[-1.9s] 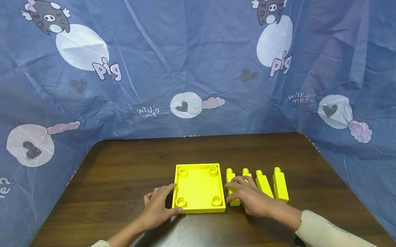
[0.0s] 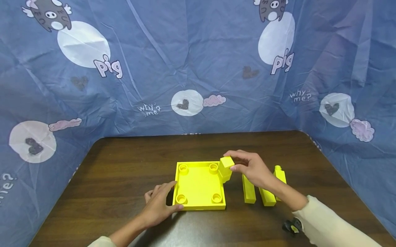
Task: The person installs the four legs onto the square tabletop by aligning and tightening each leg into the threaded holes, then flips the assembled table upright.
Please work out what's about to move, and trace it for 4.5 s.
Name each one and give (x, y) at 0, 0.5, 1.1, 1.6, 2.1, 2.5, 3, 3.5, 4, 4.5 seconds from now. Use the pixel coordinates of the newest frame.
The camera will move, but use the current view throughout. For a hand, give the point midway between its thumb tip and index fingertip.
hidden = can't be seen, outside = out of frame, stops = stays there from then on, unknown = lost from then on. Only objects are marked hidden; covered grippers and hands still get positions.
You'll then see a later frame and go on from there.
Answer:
yellow table leg: (225, 170) (219, 168) (208, 163) (198, 159) (192, 156) (186, 155) (184, 157) stops
right hand: (224, 161) (219, 156) (209, 153) (198, 149) (192, 146) (187, 145) (184, 146) (180, 149) stops

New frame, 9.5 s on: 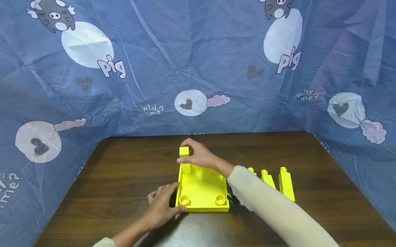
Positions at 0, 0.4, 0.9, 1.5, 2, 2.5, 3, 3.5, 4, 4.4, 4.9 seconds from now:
right hand: (179, 153) (180, 150) (181, 153) (180, 152) (180, 152) (181, 149) (196, 150) (214, 157) (232, 172) (244, 187) (254, 195)

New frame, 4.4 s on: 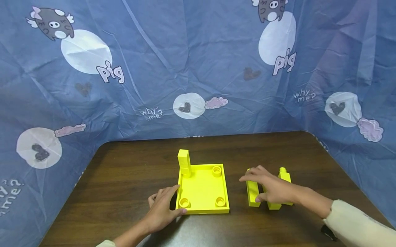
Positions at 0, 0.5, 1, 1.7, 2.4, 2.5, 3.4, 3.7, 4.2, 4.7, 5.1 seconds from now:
yellow table leg: (252, 190) (252, 190) (252, 189) (252, 189) (250, 187) (249, 184) (241, 166) (234, 160) (222, 156) (217, 159) (217, 160)
right hand: (243, 188) (254, 196) (252, 198) (251, 196) (246, 189) (243, 187) (236, 163) (231, 155) (220, 150) (214, 150) (214, 150)

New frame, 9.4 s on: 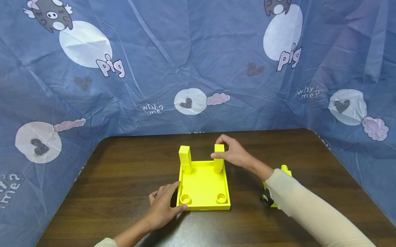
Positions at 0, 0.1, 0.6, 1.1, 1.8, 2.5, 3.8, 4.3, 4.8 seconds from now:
right hand: (211, 150) (210, 149) (213, 150) (210, 149) (213, 149) (214, 149) (213, 149) (213, 148) (219, 145)

